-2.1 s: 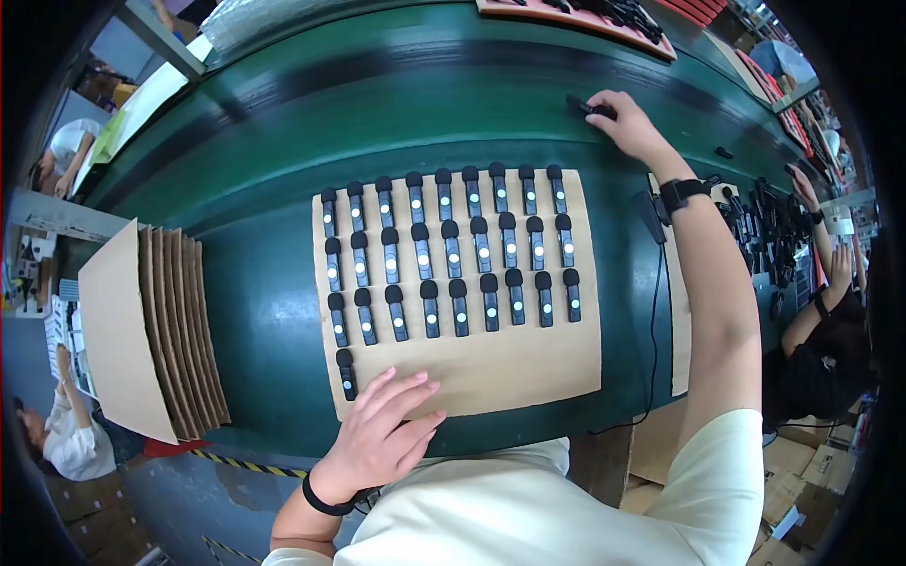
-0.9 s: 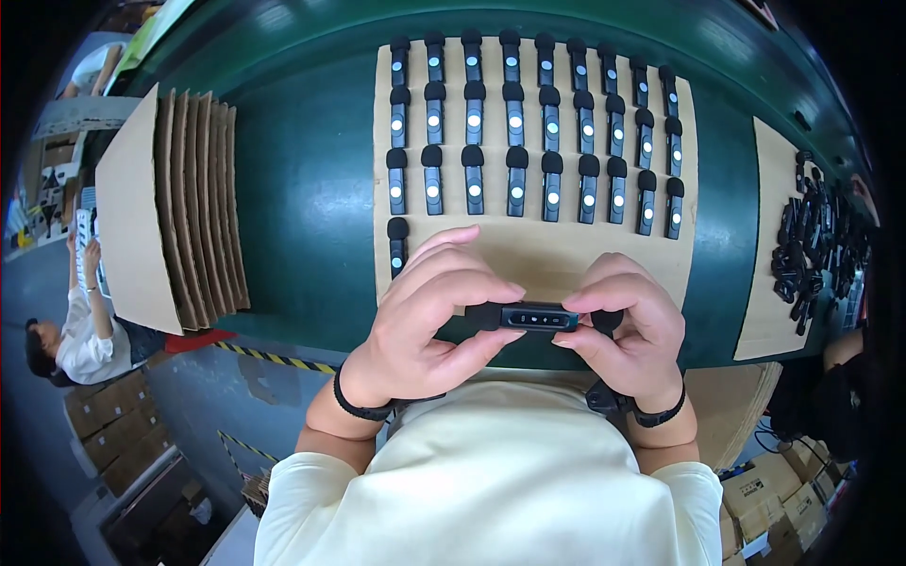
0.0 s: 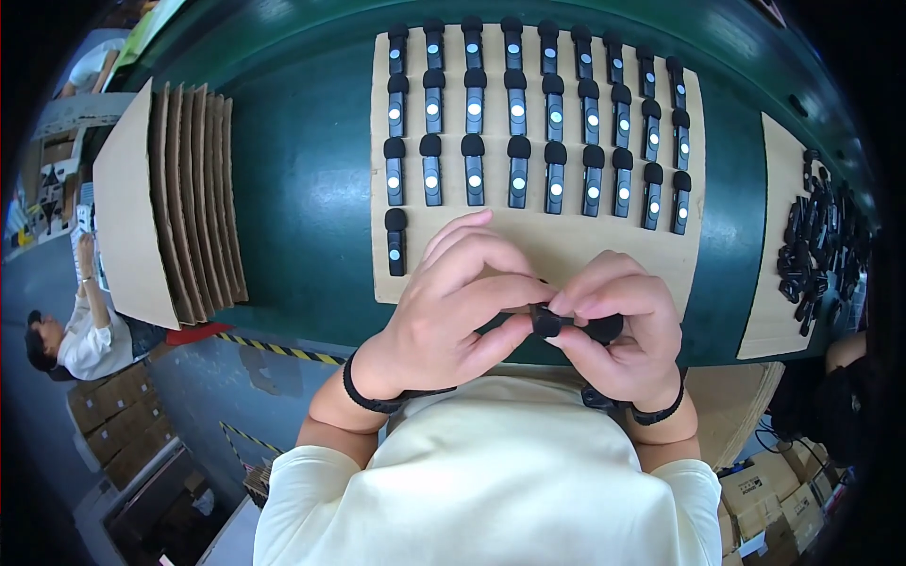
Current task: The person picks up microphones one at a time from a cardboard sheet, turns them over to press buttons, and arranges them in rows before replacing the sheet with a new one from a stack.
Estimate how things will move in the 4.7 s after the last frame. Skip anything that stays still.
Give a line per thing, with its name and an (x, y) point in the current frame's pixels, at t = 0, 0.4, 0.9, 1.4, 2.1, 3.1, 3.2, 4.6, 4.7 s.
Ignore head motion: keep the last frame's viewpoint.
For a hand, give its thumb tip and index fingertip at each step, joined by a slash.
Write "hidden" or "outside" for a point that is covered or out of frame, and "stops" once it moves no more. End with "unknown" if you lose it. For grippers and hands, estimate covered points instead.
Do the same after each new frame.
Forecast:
black clip-on microphone: (545, 320) (454, 284) (435, 253) (438, 240) (433, 232) stops
black clip-on microphone: (603, 327) (589, 292) (597, 278) (577, 274) (530, 304) (527, 303) (524, 304) (467, 241) (471, 241)
left hand: (527, 317)/(541, 286) (438, 305)/(447, 281) (424, 287)/(430, 262) (424, 282)/(435, 251) (513, 325)/(518, 283) (514, 312)/(510, 281) (514, 313)/(511, 282) (415, 288)/(374, 213) (413, 287)/(373, 213)
right hand: (552, 327)/(581, 308) (565, 311)/(575, 280) (589, 282)/(588, 247) (575, 292)/(577, 266) (533, 316)/(539, 281) (537, 316)/(542, 287) (536, 316)/(540, 287) (505, 275)/(493, 260) (510, 279)/(498, 262)

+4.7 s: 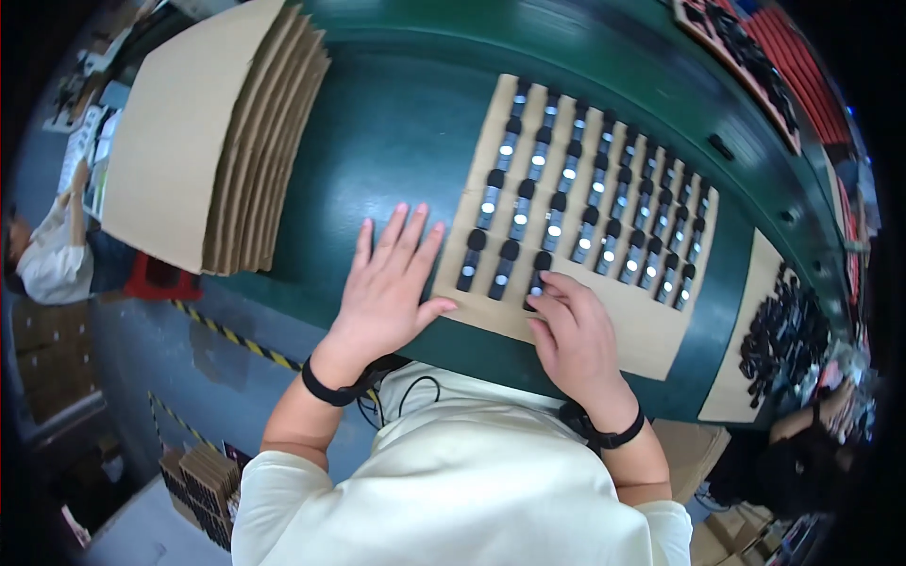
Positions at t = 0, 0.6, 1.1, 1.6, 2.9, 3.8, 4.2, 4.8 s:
black clip-on microphone: hidden (792, 212) (792, 212) (762, 156) (625, 345) (614, 336) (606, 333) (609, 342)
black clip-on microphone: (721, 147) (721, 147) (694, 126) hidden (681, 370) (660, 371) stops
left hand: (450, 309)/(439, 229) (579, 290)/(609, 227) (571, 315)/(586, 289) (574, 293)/(579, 276) (594, 358)/(607, 321) (585, 346)/(613, 317) (592, 355)/(602, 315) (572, 347)/(591, 321)
right hand: (542, 321)/(541, 304) (709, 286)/(718, 275) (697, 138)/(701, 124) (744, 157)/(748, 149) (611, 365)/(623, 333) (591, 349)/(620, 321) (592, 346)/(618, 326) (598, 358)/(613, 330)

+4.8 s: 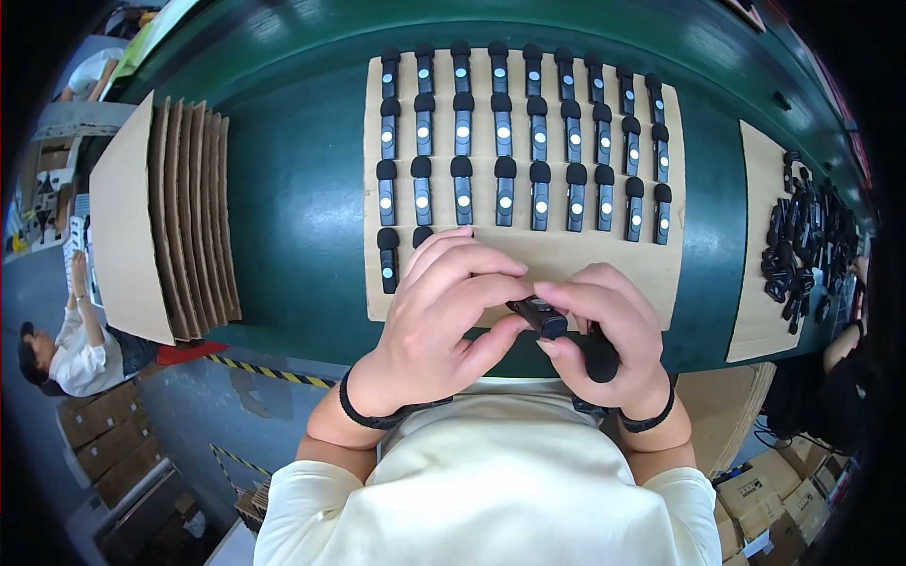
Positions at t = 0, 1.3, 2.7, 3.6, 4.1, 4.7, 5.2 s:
black clip-on microphone: (539, 316) (505, 260) (510, 252) stops
black clip-on microphone: (600, 354) (527, 329) (534, 317) (544, 321) (548, 278) (539, 266) (544, 261)
left hand: (516, 323)/(521, 292) (473, 323)/(481, 287) (511, 327)/(523, 296) (524, 329)/(529, 299) (494, 308)/(501, 271) (490, 305)/(511, 274) (497, 318)/(507, 290)
right hand: (543, 333)/(543, 299) (520, 308)/(515, 276) (532, 327)/(547, 294) (543, 336)/(552, 310) (555, 312)/(559, 299) (548, 316)/(544, 295) (712, 169)/(711, 135)

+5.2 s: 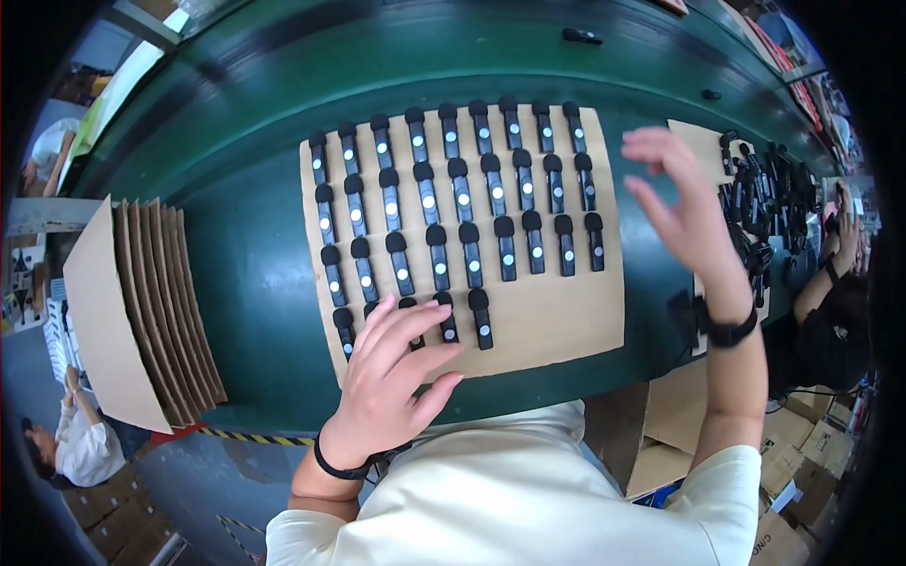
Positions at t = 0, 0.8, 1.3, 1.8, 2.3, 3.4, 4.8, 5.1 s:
black clip-on microphone: (712, 95) (712, 95) (685, 84) (627, 119) (506, 366) (488, 376) (514, 311) (511, 310)
black clip-on microphone: (582, 35) (589, 32) (623, 69) (682, 159) (582, 388) (556, 394) (537, 363) (531, 372)
left hand: (450, 374)/(452, 350) (416, 361)/(414, 347) (426, 362)/(421, 349) (429, 369)/(429, 353) (482, 386)/(477, 343) (487, 382)/(487, 353) (485, 367)/(486, 342) (510, 396)/(511, 365)
right hand: (637, 185)/(631, 153) (596, 43)/(585, 25) (695, 93)/(693, 85) (629, 150)/(623, 124) (528, 377)/(523, 345) (506, 374)/(509, 353) (529, 348)/(526, 325) (521, 361)/(514, 326)

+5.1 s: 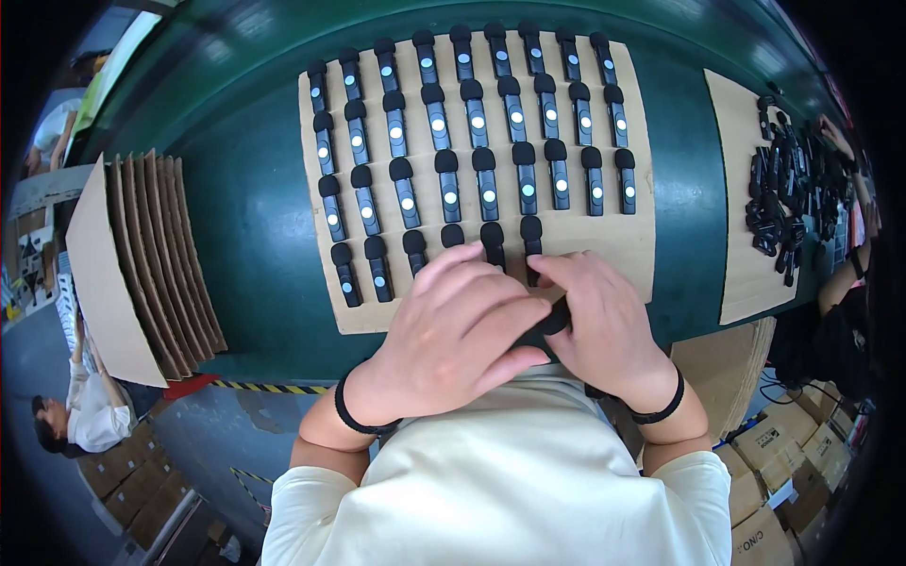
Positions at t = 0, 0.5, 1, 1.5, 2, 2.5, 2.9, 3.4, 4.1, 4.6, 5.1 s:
black clip-on microphone: (553, 317) (522, 325) (520, 321) (515, 312) (513, 313) (524, 310) (564, 284) (569, 261) (569, 237) stops
black clip-on microphone: hidden hidden hidden (745, 68) (745, 68) (745, 68) (745, 68) (745, 68) (745, 68) (684, 27) (694, 148)
left hand: (527, 346)/(531, 309) (504, 348)/(491, 304) (510, 338)/(506, 297) (504, 322)/(505, 287) (499, 323)/(504, 289) (514, 319)/(506, 287) (520, 317)/(520, 288) (519, 318)/(516, 294) (507, 319)/(503, 302) (491, 314)/(489, 300) (509, 316)/(512, 285)
right hand: (542, 307)/(536, 266) (528, 335)/(534, 297) (524, 336)/(524, 286) (521, 325)/(528, 282) (520, 323)/(525, 286) (530, 325)/(534, 292) (569, 303)/(577, 281) (578, 304)/(575, 293) (698, 155)/(698, 120) (689, 37)/(687, 22) (633, 234)/(633, 192)

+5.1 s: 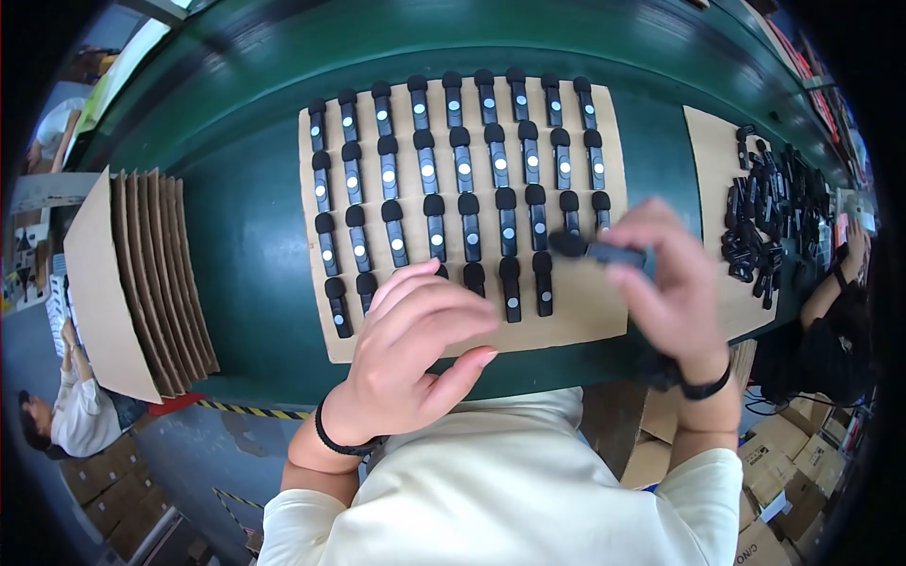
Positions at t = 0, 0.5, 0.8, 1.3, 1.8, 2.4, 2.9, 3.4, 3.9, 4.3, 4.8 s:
black clip-on microphone: (597, 250) (509, 361) (508, 360) (506, 352) (506, 346) (499, 352) (498, 349) (495, 338) (546, 340) (596, 304) (597, 289)
left hand: (488, 350)/(490, 323) (495, 364)/(497, 322) (487, 353)/(496, 322) (490, 352)/(500, 323) (491, 350)/(497, 320) (482, 345)/(492, 321) (491, 343)/(489, 321) (490, 342)/(492, 310) (501, 351)/(509, 320) (478, 338)/(482, 312) (475, 339)/(480, 314)
right hand: (605, 274)/(605, 236) (518, 359)/(524, 317) (518, 352)/(523, 321) (514, 352)/(520, 321) (513, 354)/(518, 318) (497, 373)/(519, 332) (493, 370)/(515, 330) (517, 352)/(535, 312) (539, 350)/(542, 325) (586, 334)/(586, 321) (585, 328)/(584, 305)

